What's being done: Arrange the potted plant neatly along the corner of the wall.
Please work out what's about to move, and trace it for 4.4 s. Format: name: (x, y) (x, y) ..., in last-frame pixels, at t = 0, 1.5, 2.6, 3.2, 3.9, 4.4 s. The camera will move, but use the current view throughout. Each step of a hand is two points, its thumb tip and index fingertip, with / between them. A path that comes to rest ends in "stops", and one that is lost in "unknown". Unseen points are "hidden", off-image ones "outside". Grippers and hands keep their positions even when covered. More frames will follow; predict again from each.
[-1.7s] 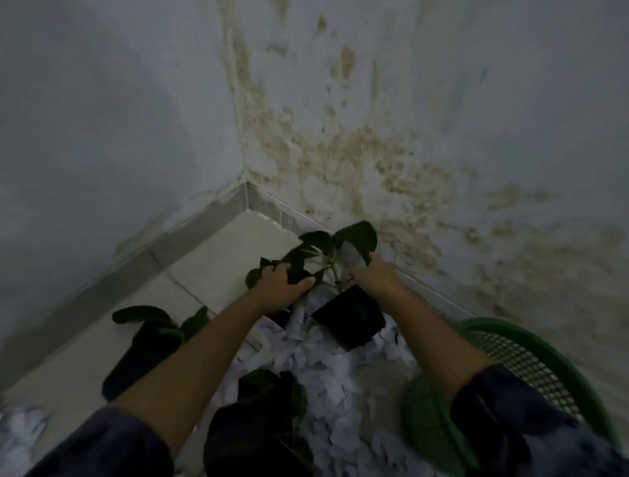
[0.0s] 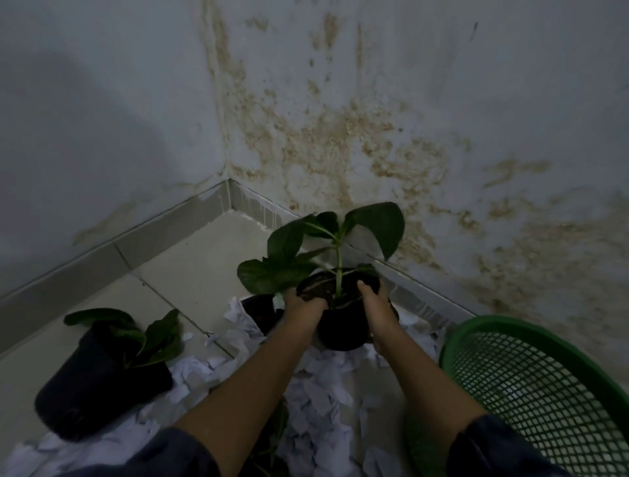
tall leafy plant in black pot: (341, 305) (208, 235) (207, 232) (199, 230) (194, 235) (194, 235)
left hand: (324, 304)/(309, 291) (169, 237)/(176, 234) (196, 245)/(173, 235) (185, 207)/(188, 199) (178, 246)/(181, 228) (152, 257)/(162, 241)
right hand: (359, 279)/(372, 279) (244, 239)/(247, 220) (227, 236)/(238, 240) (236, 221)/(218, 188) (239, 250)/(225, 212) (223, 250)/(214, 210)

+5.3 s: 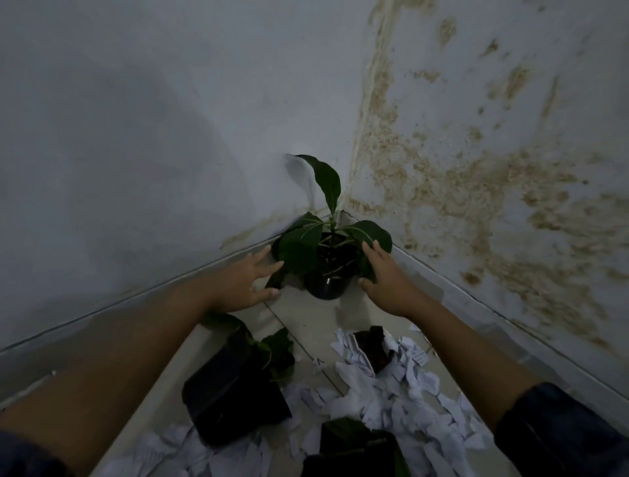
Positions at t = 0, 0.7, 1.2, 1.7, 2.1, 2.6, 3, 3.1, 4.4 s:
small plant in black pot: (236, 388) (236, 388) (241, 387) (236, 386) (231, 295) (247, 300) (246, 303) (246, 302) (244, 297)
left hand: (281, 290)/(286, 255) (258, 321)/(239, 293) (257, 326)/(239, 338) (241, 334)/(233, 350) (197, 261)/(210, 267) (212, 297)/(218, 280) (217, 306)/(212, 293) (220, 301)/(205, 291) (245, 318)/(261, 308)
right hand: (357, 277)/(364, 239) (286, 341)/(305, 311) (286, 353)/(302, 349) (279, 375)/(282, 375) (295, 286)/(301, 268) (282, 285)/(285, 258) (269, 301)/(270, 275) (267, 296)/(269, 269) (266, 296)/(255, 265)

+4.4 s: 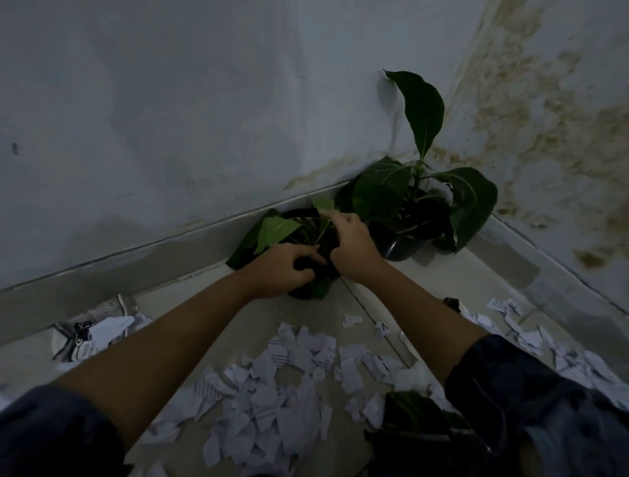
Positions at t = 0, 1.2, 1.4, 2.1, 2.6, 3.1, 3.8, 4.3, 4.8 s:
small plant in black pot: (307, 246) (328, 252) (327, 249) (314, 243) stops
small drooping plant in black pot: (423, 441) (423, 441) (423, 441) (423, 441) outside (400, 452) (365, 358) (242, 281) (219, 277)
left hand: (311, 269)/(327, 260) (320, 258)/(315, 250) (329, 256)/(319, 207) (363, 331)/(349, 288) (533, 458)/(463, 427) (450, 401)/(411, 391) (324, 315)/(332, 348) (171, 268)/(186, 278) (171, 301)/(180, 303)
right hand: (334, 248)/(323, 211) (343, 272)/(351, 268) (338, 261)/(343, 257) (409, 320)/(397, 314) (508, 397)/(488, 390) (511, 418)/(488, 407) (478, 375)/(426, 387) (314, 275)/(299, 280) (256, 280)/(264, 262)

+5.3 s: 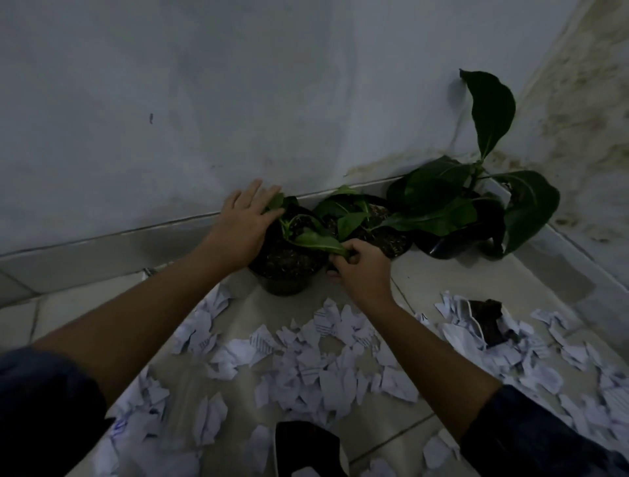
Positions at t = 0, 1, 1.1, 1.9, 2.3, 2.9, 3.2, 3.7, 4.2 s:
crushed printed paper cup: (175, 283) (175, 283) (175, 283) (175, 283) (175, 283) (175, 283) (175, 283) (171, 289) (162, 338)
left hand: (253, 240)/(272, 216) (325, 351)/(326, 321) (334, 353)/(322, 318) (406, 372)/(374, 316) (438, 394)/(375, 308) (280, 394)/(260, 311) (173, 366)/(180, 282) (166, 309)/(182, 258) (155, 359)/(178, 309)
right hand: (334, 254)/(332, 256) (349, 330)/(347, 303) (342, 342)/(342, 307) (426, 351)/(413, 312) (401, 335)/(393, 288) (285, 350)/(275, 303) (193, 343)/(200, 294) (150, 308)/(189, 251) (162, 365)/(184, 314)

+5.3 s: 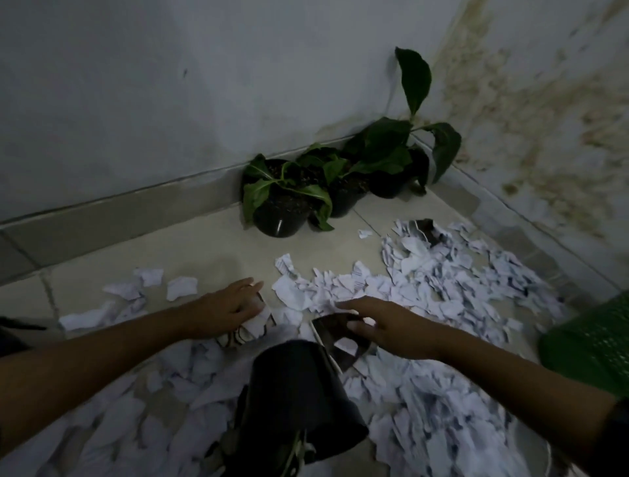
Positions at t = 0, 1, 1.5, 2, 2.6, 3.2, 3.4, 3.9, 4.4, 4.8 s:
broad-leaved plant in black pot: (297, 405) (303, 395) (311, 287) (305, 280) (293, 270) (199, 213) (203, 222) (210, 227) (211, 219) (201, 222)
left hand: (268, 309)/(260, 281) (325, 360)/(323, 324) (285, 238)/(298, 251) (271, 240)/(297, 248) (246, 233)/(273, 238) (142, 180)/(167, 197) (149, 209)/(169, 222) (176, 215)/(150, 200) (203, 199)/(189, 219) (162, 172)/(163, 173)
right hand: (346, 322)/(333, 301) (364, 362)/(335, 341) (372, 306)/(372, 258) (369, 304)/(365, 308) (352, 264)/(349, 239) (239, 216)/(240, 195) (240, 229)/(248, 210) (244, 226)/(255, 213) (230, 237)/(224, 215) (250, 186)/(249, 179)

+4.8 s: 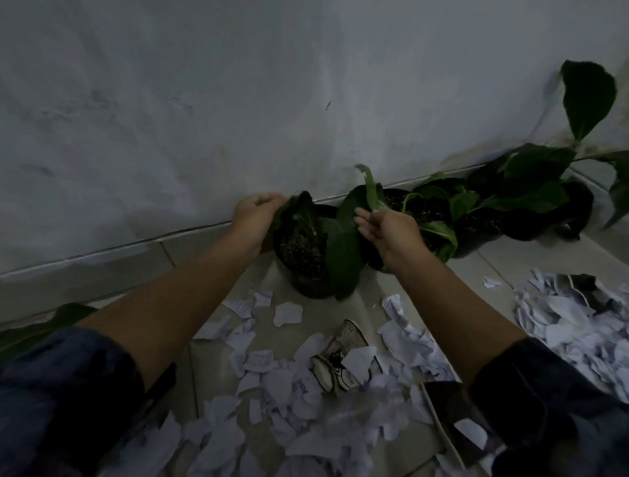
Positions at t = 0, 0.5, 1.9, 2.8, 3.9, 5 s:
long-stemmed plant in black pot: (44, 329) (44, 329) (44, 329) outside (122, 349) (190, 302)
left hand: (289, 198)/(289, 199) (247, 222)/(264, 230) outside/(336, 449) outside/(36, 301) (47, 255)/(102, 283) (137, 303)/(89, 236)
right hand: (369, 217)/(367, 209) (347, 251)/(344, 228) outside/(333, 457) (63, 416)/(113, 337) (192, 304)/(200, 289) (237, 329)/(250, 288)

